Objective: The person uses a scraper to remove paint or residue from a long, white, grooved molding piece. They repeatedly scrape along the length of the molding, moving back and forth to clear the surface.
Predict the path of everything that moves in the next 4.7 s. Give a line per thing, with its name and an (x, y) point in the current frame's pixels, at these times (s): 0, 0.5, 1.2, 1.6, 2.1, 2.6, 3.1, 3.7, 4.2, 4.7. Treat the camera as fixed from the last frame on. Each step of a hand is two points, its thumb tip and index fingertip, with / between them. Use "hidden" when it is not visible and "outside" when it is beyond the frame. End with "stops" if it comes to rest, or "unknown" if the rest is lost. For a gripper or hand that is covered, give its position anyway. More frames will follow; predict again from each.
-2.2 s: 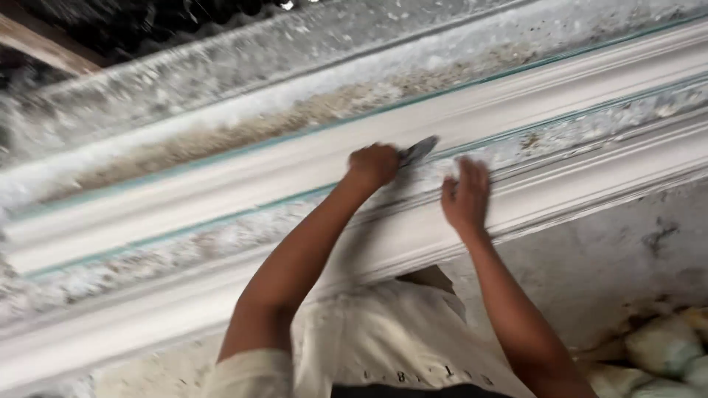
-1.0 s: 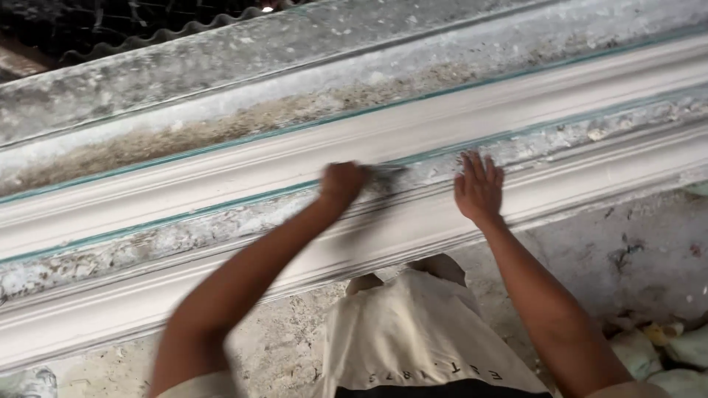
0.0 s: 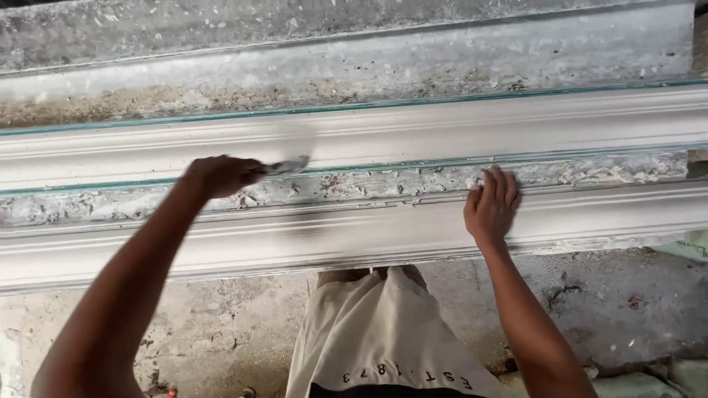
metal scraper with patterned handle: (269, 169) (467, 160) (563, 161) (413, 158) (549, 162) (620, 166) (548, 177) (673, 153) (592, 162) (635, 160)
left hand: (271, 178)/(270, 171) (449, 167)/(447, 166) (544, 168)/(540, 170) (409, 166)/(406, 162) (532, 172)/(546, 151) (603, 172)/(598, 172) (531, 180)/(542, 170) (657, 168)/(653, 169) (586, 171)/(569, 165) (626, 170)/(619, 160)
right hand: (476, 187)/(485, 173) (501, 195)/(515, 179) (576, 186)/(588, 169) (589, 175)/(596, 159) (601, 180)/(614, 163) (631, 183)/(644, 166) (647, 184)/(660, 168) (629, 193)/(654, 175) (659, 190)/(677, 171) (651, 192)/(672, 171)

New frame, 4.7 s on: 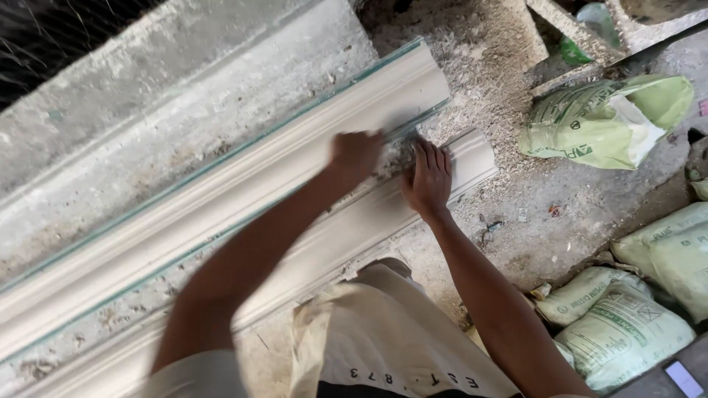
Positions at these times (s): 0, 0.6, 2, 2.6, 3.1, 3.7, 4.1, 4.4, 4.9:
metal scraper with patterned handle: (389, 135) (318, 184) (152, 318) outside outside outside outside outside outside
left hand: (381, 151)/(378, 139) (297, 195)/(311, 176) (172, 333)/(154, 324) outside outside outside outside outside outside
right hand: (410, 168)/(418, 141) (405, 167)/(409, 145) (360, 159)/(358, 145) outside outside outside outside outside outside

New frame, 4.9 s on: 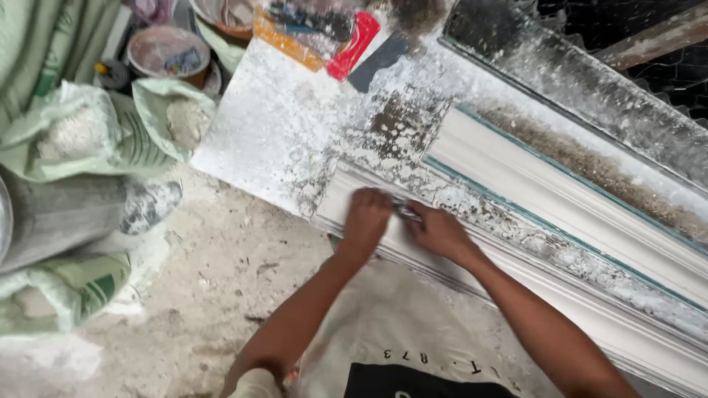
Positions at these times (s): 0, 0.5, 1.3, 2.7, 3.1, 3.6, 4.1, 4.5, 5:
metal scraper with patterned handle: (403, 210) (368, 194) (417, 203) (361, 177) (360, 168) (382, 164) (370, 152) (461, 214) (486, 245)
left hand: (382, 207)/(382, 200) (339, 193)/(345, 181) (367, 216)/(352, 190) (358, 207)/(362, 195) (352, 178)/(346, 168) (376, 169)/(369, 157) (367, 157)/(358, 149) (455, 212)/(447, 206) (473, 245)/(478, 240)
right hand: (408, 222)/(407, 202) (377, 208)/(372, 193) (420, 211)/(415, 213) (375, 195)/(372, 193) (459, 249)/(475, 234) (492, 280)/(542, 285) (494, 272)/(546, 277) (498, 283)/(550, 287) (498, 287)/(552, 290)

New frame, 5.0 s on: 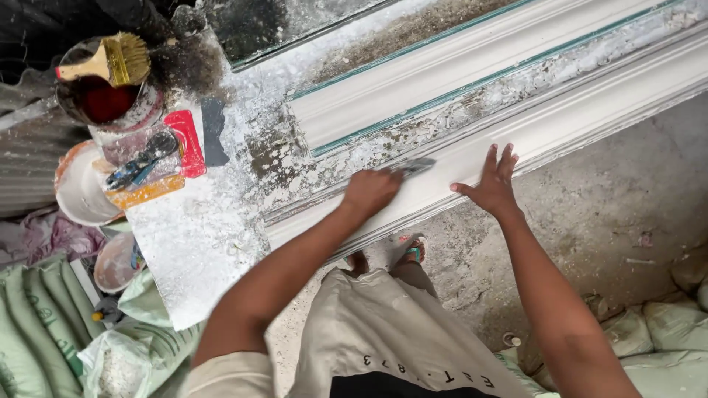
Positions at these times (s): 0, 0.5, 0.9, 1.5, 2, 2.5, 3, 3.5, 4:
metal scraper with patterned handle: (402, 171) (394, 176) (416, 162) (337, 176) (364, 183) (438, 148) (504, 118) (397, 167) (519, 133)
left hand: (390, 183)/(393, 173) (383, 186)/(384, 179) (403, 172)/(405, 169) (341, 182)/(331, 179) (357, 189)/(348, 189) (434, 157)/(419, 157) (492, 128)/(484, 127) (377, 180)/(394, 161) (508, 141)/(503, 145)
right hand: (448, 188)/(496, 146) (451, 187)/(500, 146) (453, 183)/(502, 140) (455, 183)/(504, 142) (450, 191)/(497, 150) (452, 191)/(496, 148) (470, 191)/(492, 156) (549, 162)/(586, 124) (553, 165)/(593, 128)

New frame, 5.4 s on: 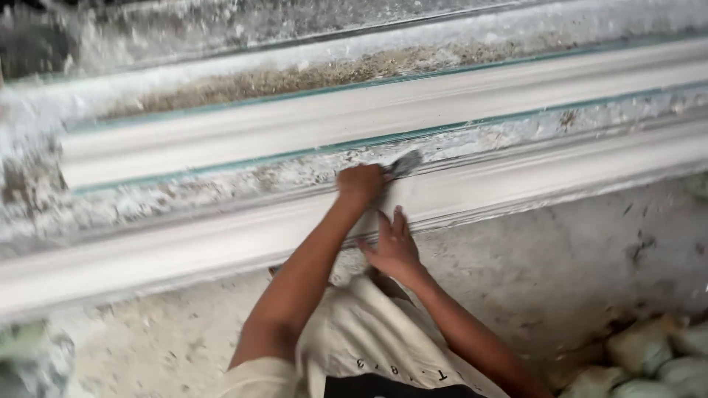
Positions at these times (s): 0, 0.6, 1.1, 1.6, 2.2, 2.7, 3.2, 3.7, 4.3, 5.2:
metal scraper with patterned handle: (394, 170) (254, 213) (423, 188) (409, 190) (282, 202) (457, 179) (417, 193) (534, 176) (548, 175) (603, 172)
left hand: (392, 177)/(379, 178) (236, 225)/(248, 206) (412, 197)/(414, 191) (397, 195)/(397, 191) (276, 209)/(275, 199) (452, 184)/(442, 185) (412, 201)/(401, 197) (530, 176)/(517, 177) (535, 179)/(530, 181) (590, 183)/(584, 186)
right hand: (361, 245)/(388, 210) (456, 215)/(496, 181) (458, 220)/(498, 185) (458, 219)/(501, 187) (460, 221)/(501, 189) (464, 225)/(506, 192) (475, 231)/(518, 200) (557, 215)/(574, 191) (580, 212)/(618, 178) (581, 217)/(621, 183)

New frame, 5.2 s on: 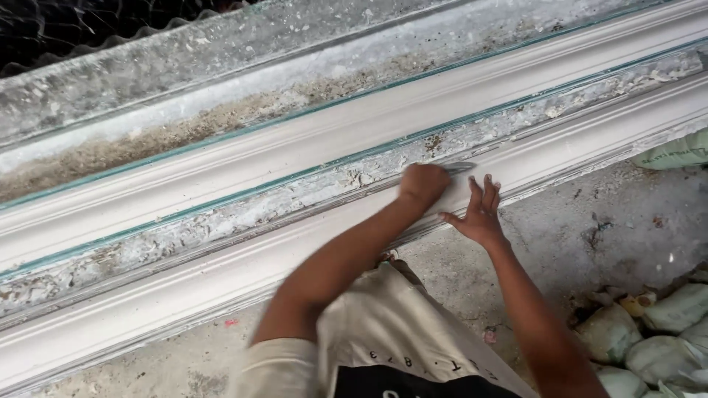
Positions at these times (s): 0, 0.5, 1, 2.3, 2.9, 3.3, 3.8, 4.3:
metal scraper with patterned handle: (448, 170) (375, 186) (396, 183) (514, 156) (418, 172) (546, 137) (496, 153) (521, 129)
left hand: (436, 183)/(434, 185) (371, 193)/(354, 196) (394, 191)/(382, 188) (497, 165)/(506, 154) (417, 179)/(405, 174) (529, 148)/(524, 148) (494, 162)/(478, 159) (522, 132)/(500, 137)
right hand: (438, 217)/(475, 175) (444, 220)/(484, 182) (445, 222)/(479, 183) (537, 184)/(581, 155) (540, 185)/(581, 154) (540, 186)/(581, 153) (541, 182)/(581, 152) (584, 159)/(605, 134)

